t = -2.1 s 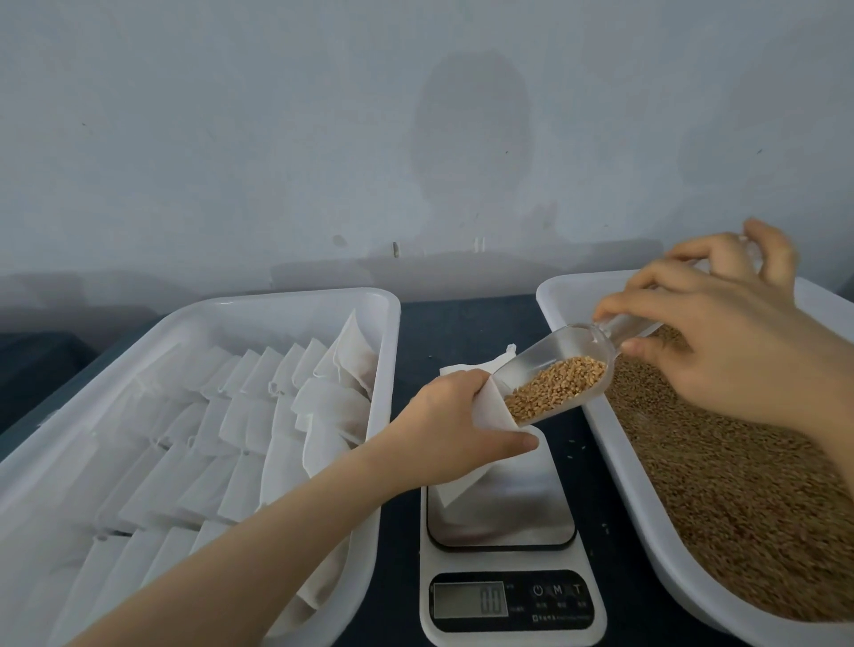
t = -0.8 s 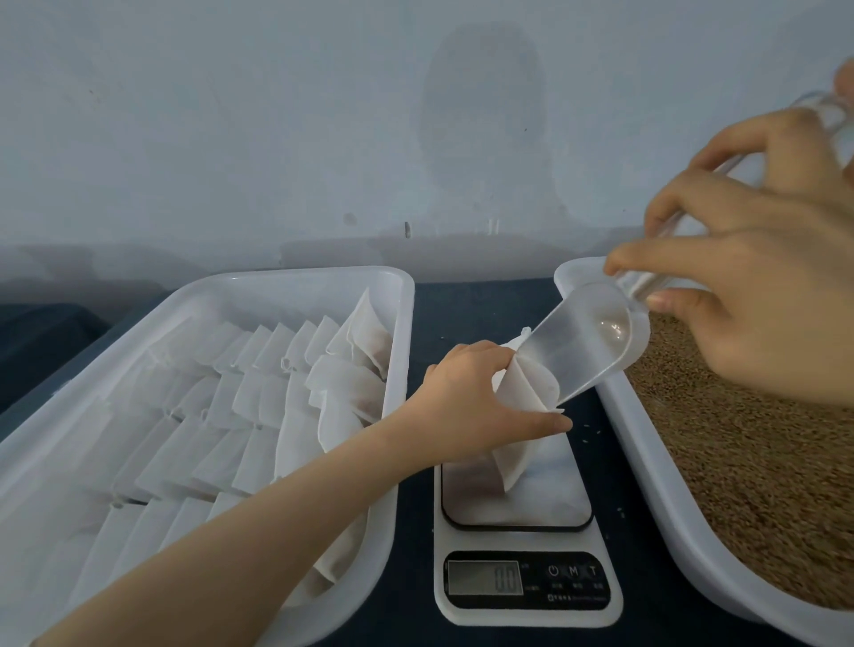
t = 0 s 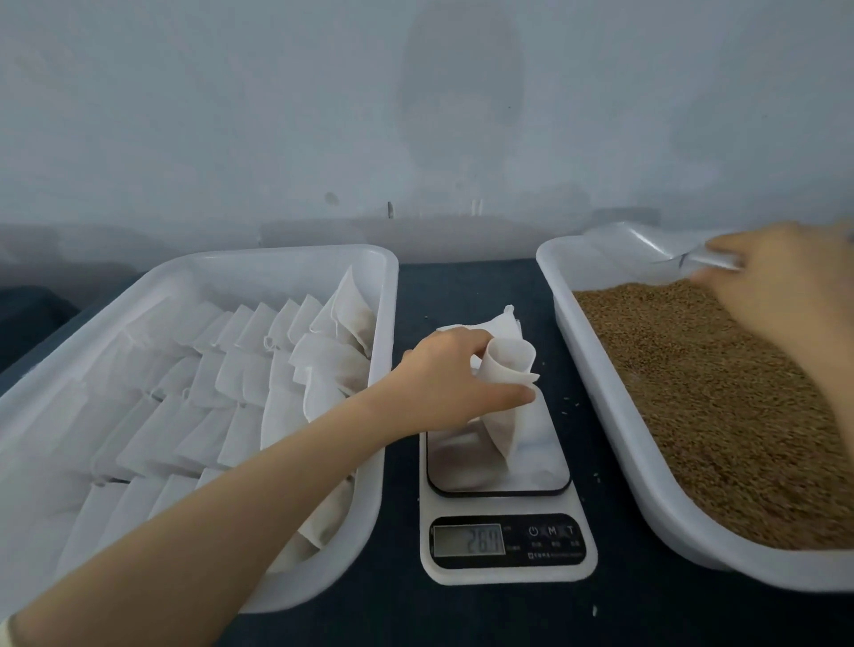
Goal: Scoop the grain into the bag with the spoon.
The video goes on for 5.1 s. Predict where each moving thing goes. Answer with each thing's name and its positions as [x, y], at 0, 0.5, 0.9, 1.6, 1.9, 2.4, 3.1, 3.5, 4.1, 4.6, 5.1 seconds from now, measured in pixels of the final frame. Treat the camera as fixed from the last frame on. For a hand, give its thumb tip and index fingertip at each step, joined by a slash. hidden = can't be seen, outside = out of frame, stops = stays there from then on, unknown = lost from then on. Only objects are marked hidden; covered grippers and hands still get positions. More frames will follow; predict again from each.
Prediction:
clear plastic scoop: [674, 256] [669, 304] [658, 320] [649, 326] [654, 320] [656, 325] [713, 295] [663, 309] [623, 276] [639, 284] [667, 336]
white drawstring filter bag: [504, 400] [507, 399] [508, 400] [509, 404] [508, 402] [508, 404] [511, 403] [511, 403] [513, 398] [511, 399] [507, 370]
left hand: [533, 389]/[507, 370] [531, 387]/[505, 371] [533, 389]/[508, 366] [529, 386]/[510, 375] [530, 386]/[511, 375] [530, 385]/[515, 371] [526, 387]/[512, 371] [532, 387]/[515, 366] [540, 383]/[512, 343] [502, 357]/[503, 354] [476, 314]/[477, 323]
right hand: [693, 266]/[710, 284] [691, 302]/[689, 310] [686, 318]/[665, 322] [674, 323]/[664, 342] [664, 321]/[654, 327] [662, 329]/[653, 328] [748, 307]/[724, 267] [697, 285]/[647, 268] [645, 244]/[587, 244] [688, 268]/[635, 258] [669, 343]/[690, 362]

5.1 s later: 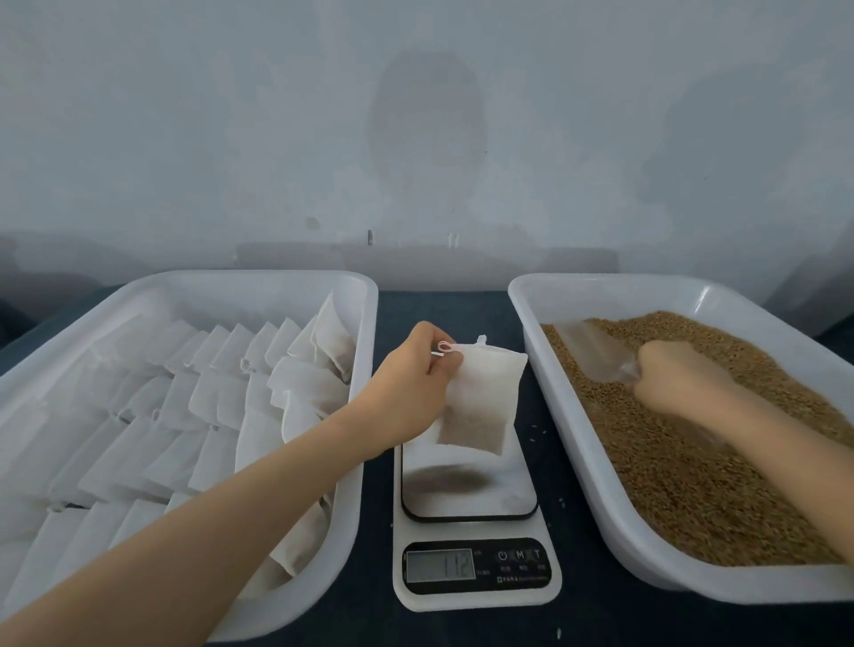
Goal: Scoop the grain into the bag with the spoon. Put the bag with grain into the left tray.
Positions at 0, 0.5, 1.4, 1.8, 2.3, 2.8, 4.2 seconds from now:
clear plastic scoop: [623, 370] [615, 369] [594, 366] stops
white drawstring filter bag: [480, 398] [475, 389] [472, 419] [472, 419] [471, 419] [473, 421] [307, 291]
left hand: [452, 344]/[453, 352] [446, 340]/[446, 347] [464, 396]/[465, 375] [464, 395]/[466, 369] [465, 396]/[467, 370] [479, 433]/[465, 393] [313, 322]/[313, 326]
right hand: [625, 376]/[644, 394] [481, 365]/[487, 362] [484, 396]/[489, 394] [482, 393]/[490, 393] [482, 393]/[489, 394] [480, 420]/[477, 397] [518, 338]/[503, 330]

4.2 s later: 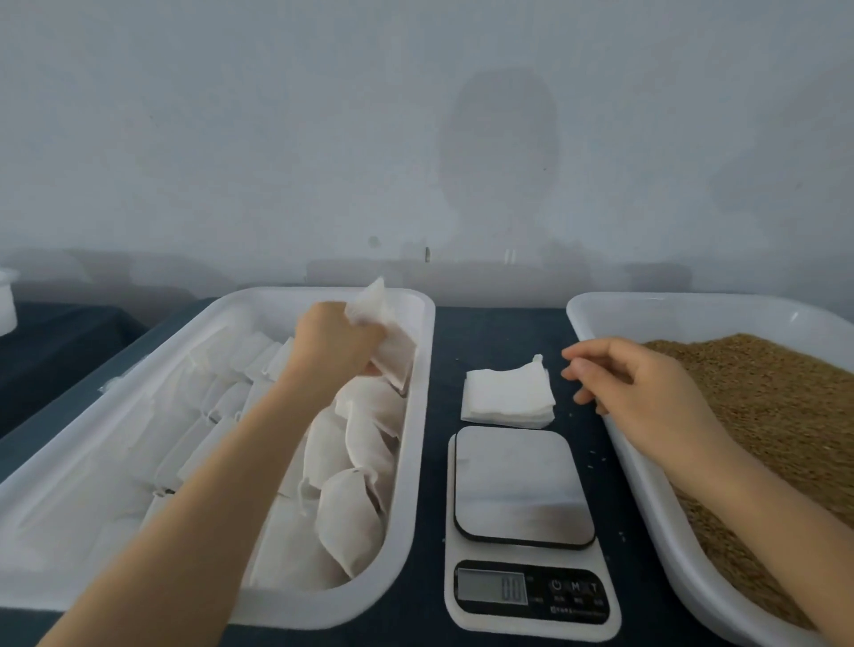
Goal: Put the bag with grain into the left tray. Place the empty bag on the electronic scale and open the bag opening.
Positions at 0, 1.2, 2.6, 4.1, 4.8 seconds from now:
white drawstring filter bag: [371, 310] [354, 354] [363, 371] stops
white drawstring filter bag: hidden hidden [508, 340] [563, 371] [535, 388]
left hand: [375, 338]/[376, 342] [360, 354]/[338, 357] [482, 327]/[492, 320] [528, 382]/[533, 400] [528, 371]/[529, 386]
right hand: [578, 360]/[562, 352] [590, 360]/[569, 356] [589, 356]/[574, 347] [606, 346]/[596, 328] [530, 382]/[548, 390]

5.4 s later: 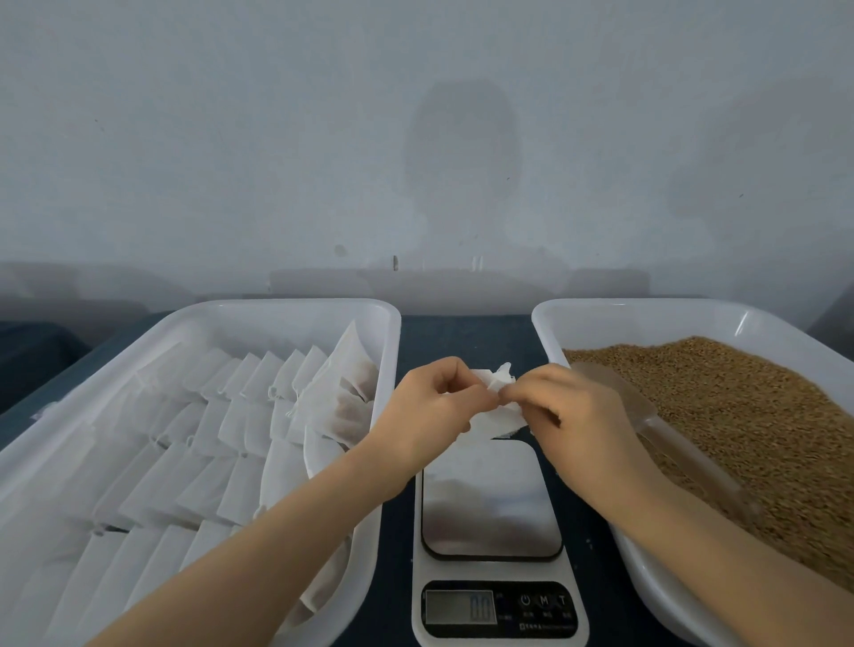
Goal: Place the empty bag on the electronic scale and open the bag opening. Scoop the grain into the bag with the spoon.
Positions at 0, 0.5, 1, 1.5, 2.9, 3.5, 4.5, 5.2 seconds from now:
clear plastic scoop: [654, 427] [654, 427] [654, 427] [654, 427] [635, 399] [610, 406] [593, 341] [592, 349]
white drawstring filter bag: [494, 398] [497, 372] [491, 367] [491, 394] [490, 401] [491, 403] [471, 394] [474, 404]
left hand: [501, 391]/[487, 403] [454, 332]/[439, 326] [446, 333]/[447, 346] [506, 420]/[488, 362] [519, 428]/[492, 370] [518, 432]/[493, 372] [488, 418]/[465, 365] [507, 421]/[474, 372]
right hand: [525, 404]/[496, 397] [529, 376]/[523, 406] [517, 379]/[502, 384] [505, 394]/[499, 415] [638, 413]/[650, 385] [584, 396]/[616, 396] [616, 349]/[610, 322] [622, 359]/[598, 331]

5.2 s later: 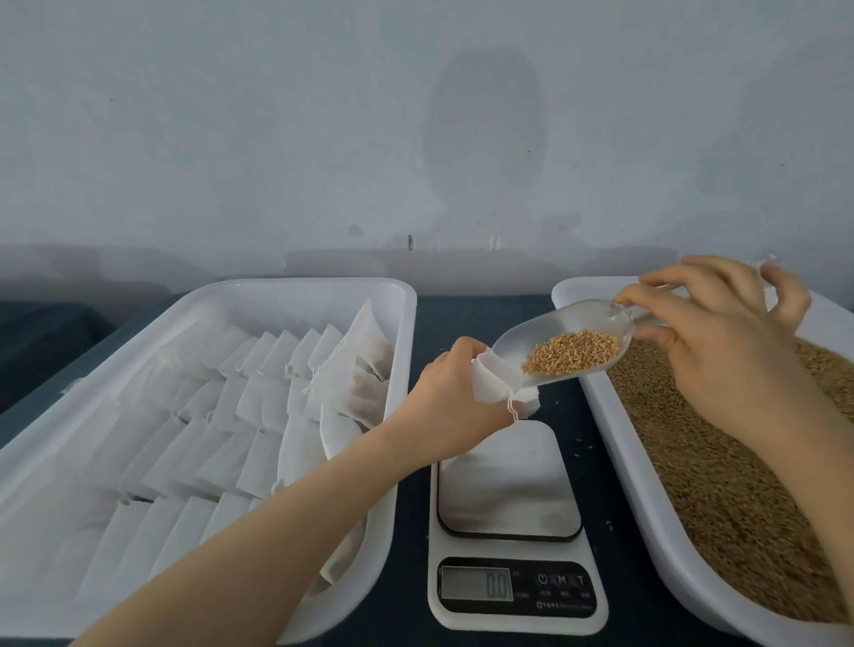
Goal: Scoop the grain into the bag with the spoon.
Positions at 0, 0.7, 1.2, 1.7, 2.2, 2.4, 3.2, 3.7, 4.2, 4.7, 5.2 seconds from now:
clear plastic scoop: [617, 327] [594, 333] [611, 328] [582, 305] [615, 291] [666, 267] [689, 351] [645, 375] [662, 369] [688, 346] [680, 296]
white drawstring filter bag: [491, 383] [490, 399] [495, 411] [510, 421] [511, 424] stops
left hand: [526, 400]/[491, 350] [536, 411]/[497, 376] [554, 414]/[510, 395] [557, 413]/[527, 382] [551, 422]/[519, 385] [552, 423]/[521, 389] [553, 426]/[526, 391] stops
right hand: [649, 337]/[624, 307] [624, 326]/[598, 306] [636, 312]/[618, 296] [633, 280]/[615, 280] [657, 262]/[639, 239] [682, 281]/[703, 271] [696, 369]/[709, 342] [646, 380]/[656, 366] [631, 370]/[664, 383] [672, 344]/[695, 351] [689, 304]/[687, 282]

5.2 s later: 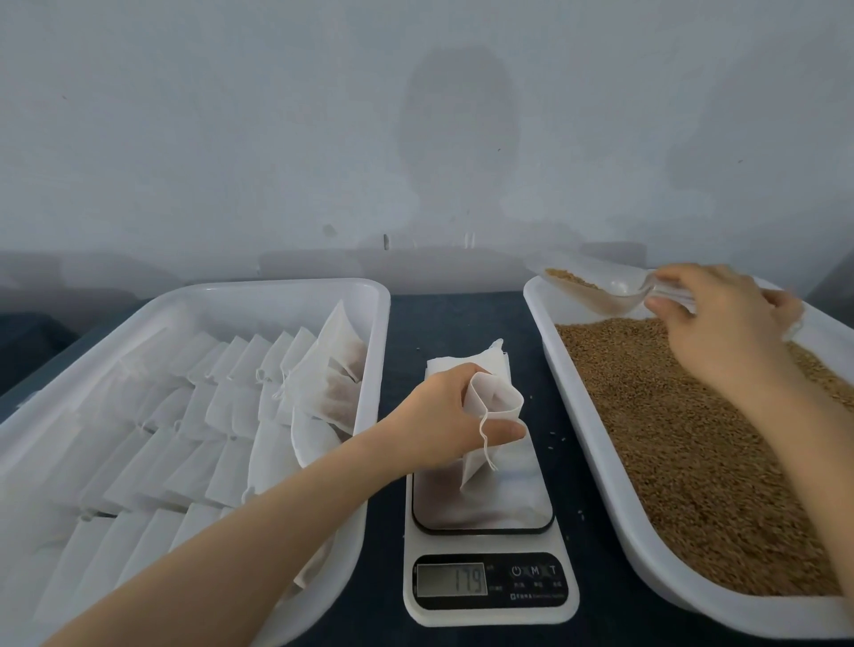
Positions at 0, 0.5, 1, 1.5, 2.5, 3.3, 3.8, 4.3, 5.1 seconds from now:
clear plastic scoop: [640, 289] [614, 300] [606, 315] [584, 308] [565, 297] [540, 290] [549, 281] [635, 235] [643, 409]
left hand: [524, 424]/[502, 390] [521, 416]/[497, 382] [523, 415]/[497, 378] [526, 411]/[498, 376] [525, 412]/[495, 370] [521, 411]/[493, 364] [522, 412]/[496, 366] [521, 411]/[497, 375] [520, 412]/[499, 377]
right hand: [651, 297]/[649, 276] [630, 309]/[608, 283] [624, 321]/[597, 299] [602, 314]/[575, 291] [584, 293]/[562, 273] [595, 250]/[542, 263] [608, 250]/[545, 260] [657, 234]/[659, 211] [624, 375]/[648, 385]

